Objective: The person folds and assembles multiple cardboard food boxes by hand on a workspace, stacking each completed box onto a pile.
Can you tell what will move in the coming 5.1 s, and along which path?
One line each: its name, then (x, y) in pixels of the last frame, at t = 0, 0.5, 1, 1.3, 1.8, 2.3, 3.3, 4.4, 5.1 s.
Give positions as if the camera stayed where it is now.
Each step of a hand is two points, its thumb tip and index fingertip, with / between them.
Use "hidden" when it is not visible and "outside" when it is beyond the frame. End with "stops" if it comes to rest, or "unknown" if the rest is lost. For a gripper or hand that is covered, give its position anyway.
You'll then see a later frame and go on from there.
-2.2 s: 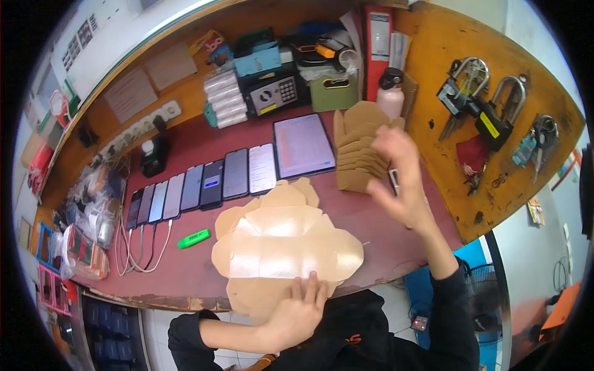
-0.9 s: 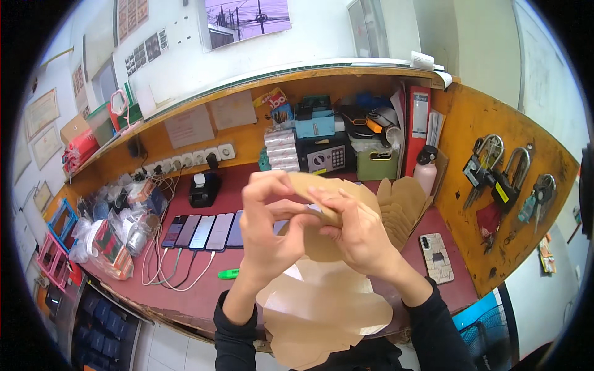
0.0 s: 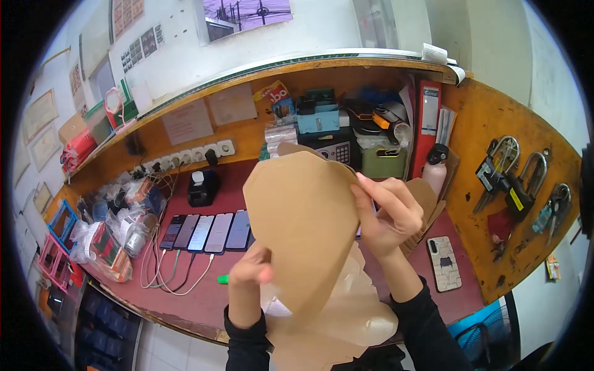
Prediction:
brown cardboard food box: (303, 223) (311, 235) (308, 234) (310, 231) (302, 218) (300, 215) (297, 217) (322, 221) (295, 223)
left hand: (256, 255)/(299, 217) (294, 220)/(300, 205) (294, 217)/(297, 198) (309, 226)/(311, 207) (288, 229)/(290, 219) (246, 202)/(288, 192) (280, 217)/(295, 195) (320, 263)/(331, 230) (310, 229)/(299, 195)
right hand: (354, 191)/(354, 177) (359, 212)/(341, 207) (330, 186)/(309, 187) (341, 186)/(339, 200) (302, 234)/(298, 209) (346, 220)/(342, 226) (314, 229)/(318, 168) (361, 211)/(355, 213) (334, 233)/(355, 226)

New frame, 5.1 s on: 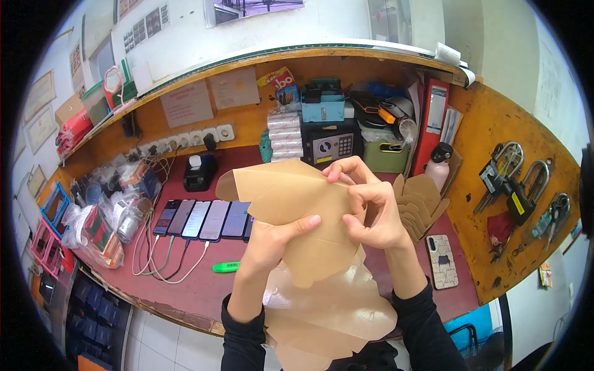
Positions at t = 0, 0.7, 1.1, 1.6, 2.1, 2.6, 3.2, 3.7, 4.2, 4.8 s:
brown cardboard food box: (302, 211) (314, 217) (324, 251) (320, 232) (321, 238) (311, 216) (324, 228) (324, 212) (342, 246) (462, 150)
left hand: (318, 218)/(306, 183) (330, 237)/(333, 208) (331, 237)/(330, 225) (303, 210)/(294, 205) (300, 211)/(283, 191) (295, 240)/(301, 204) (320, 257)/(325, 209) (319, 237)/(323, 203) (333, 268)/(355, 236) (399, 186)/(407, 164)
right hand: (343, 224)/(364, 218) (327, 254)/(308, 190) (315, 230)/(312, 213) (330, 207)/(338, 197) (346, 201)/(344, 196) (360, 200)/(352, 188) (380, 223)/(362, 221) (369, 181)/(334, 159) (367, 253)/(341, 207) (465, 175)/(468, 149)

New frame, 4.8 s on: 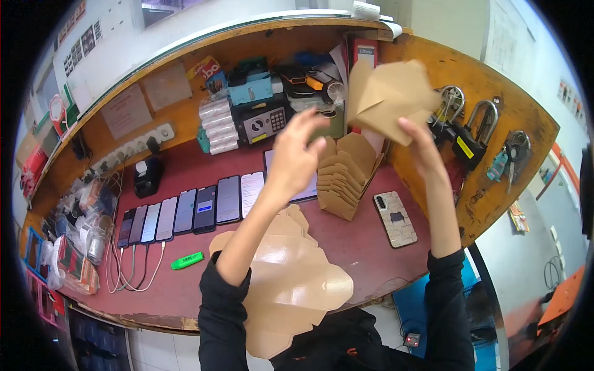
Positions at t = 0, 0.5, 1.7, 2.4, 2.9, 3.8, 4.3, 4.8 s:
brown cardboard food box: (390, 100) (357, 152) (349, 144) (343, 145) stops
brown cardboard food box: (286, 278) (286, 278) (286, 278) (286, 278) (275, 265) (261, 186) (251, 211) (249, 190)
left hand: (321, 147)/(326, 123) (329, 184)/(332, 171) (325, 176)/(329, 164) (325, 288)/(327, 245) (299, 310)/(306, 300) (206, 229)/(219, 209) (205, 177)/(181, 155) (238, 181)/(223, 152)
right hand: (395, 125)/(400, 99) (358, 180)/(366, 132) (373, 158)/(383, 145) (386, 168)/(395, 146) (345, 215)/(343, 206) (262, 172)/(265, 126) (251, 181)/(253, 176) (281, 141)/(274, 137)

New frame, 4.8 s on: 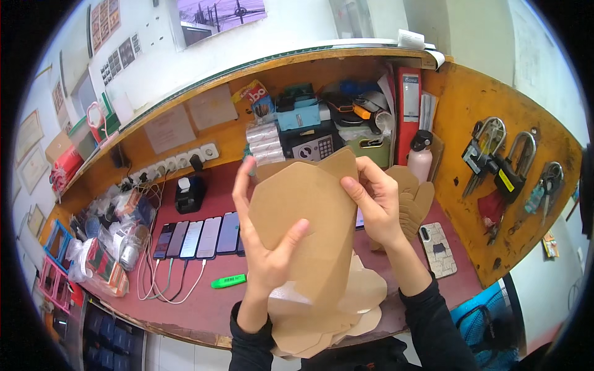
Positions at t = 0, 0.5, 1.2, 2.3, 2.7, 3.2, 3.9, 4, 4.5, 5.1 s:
brown cardboard food box: (306, 223) (306, 228) (309, 236) (310, 231) (335, 188) (300, 247) (313, 206) (300, 208) (303, 216) (306, 217)
left hand: (301, 216)/(286, 187) (293, 211)/(286, 204) (298, 220)/(299, 194) (302, 224)/(307, 209) (313, 230)/(310, 221) (286, 213)/(242, 167) (264, 214)/(288, 214) (264, 223)/(282, 203) (290, 209)/(295, 189) (298, 217)/(302, 191)
right hand: (344, 178)/(335, 173) (344, 181)/(342, 181) (350, 206)/(334, 204) (333, 198)/(333, 206) (357, 165)/(367, 130) (296, 232)/(299, 204) (355, 195)/(342, 200) (347, 204)/(334, 211) (333, 206)/(339, 204) (345, 198)/(347, 187)

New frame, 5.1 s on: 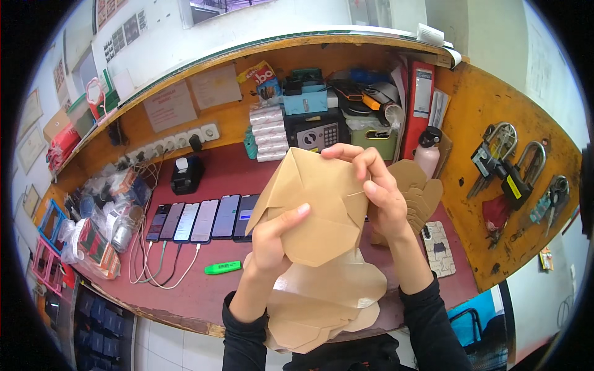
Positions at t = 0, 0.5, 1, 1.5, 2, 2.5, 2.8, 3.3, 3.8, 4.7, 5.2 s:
brown cardboard food box: (311, 206) (305, 194) (338, 227) (312, 210) (305, 206) (325, 226) (320, 223) (314, 231) (304, 221) (306, 222) (318, 242)
left hand: (304, 206)/(309, 178) (335, 237)/(339, 212) (321, 265)/(336, 227) (302, 200)/(309, 181) (307, 205)/(307, 180) (334, 230)/(332, 192) (320, 234)/(321, 215) (304, 227)/(295, 213) (311, 252)/(317, 212) (321, 247)/(320, 197) (323, 273)/(352, 238)
right hand: (357, 189)/(359, 178) (365, 214)/(332, 149) (373, 190)/(361, 191) (358, 213)/(366, 215) (350, 215)/(361, 201) (336, 239)/(317, 170) (328, 221)/(323, 200) (342, 211)/(341, 205) (354, 196)/(354, 189) (355, 199)/(324, 168) (357, 264)/(328, 194)

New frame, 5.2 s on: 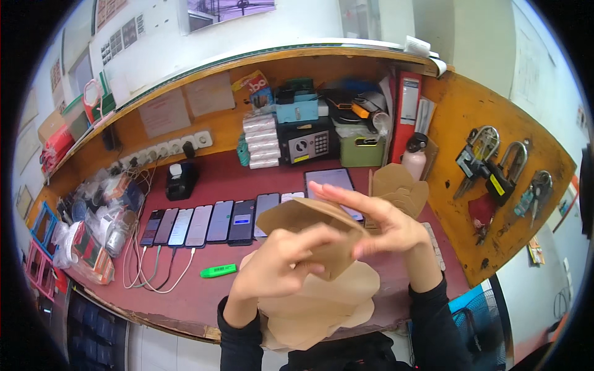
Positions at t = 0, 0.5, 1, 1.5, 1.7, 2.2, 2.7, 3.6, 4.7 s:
brown cardboard food box: (316, 234) (418, 150) (407, 184) (406, 192) (405, 191) (415, 183) (403, 184) (411, 192) (411, 192)
brown cardboard food box: (318, 292) (318, 292) (318, 292) (318, 292) (318, 292) (318, 292) (318, 292) (311, 281) (289, 241)
left hand: (318, 269)/(344, 233) (371, 203)/(369, 181) (359, 226)/(366, 207) (365, 228)/(369, 208) (385, 193)/(380, 174) (380, 191)/(377, 178) (369, 196)/(365, 175) (323, 325)/(324, 316) (273, 188)/(262, 175)
right hand: (351, 257)/(321, 194) (423, 163)/(442, 132) (400, 204)/(424, 159) (402, 210)/(423, 168) (401, 214)/(418, 169) (428, 191)/(420, 171) (418, 191)/(413, 173) (399, 248)/(409, 222) (292, 198)/(293, 196)

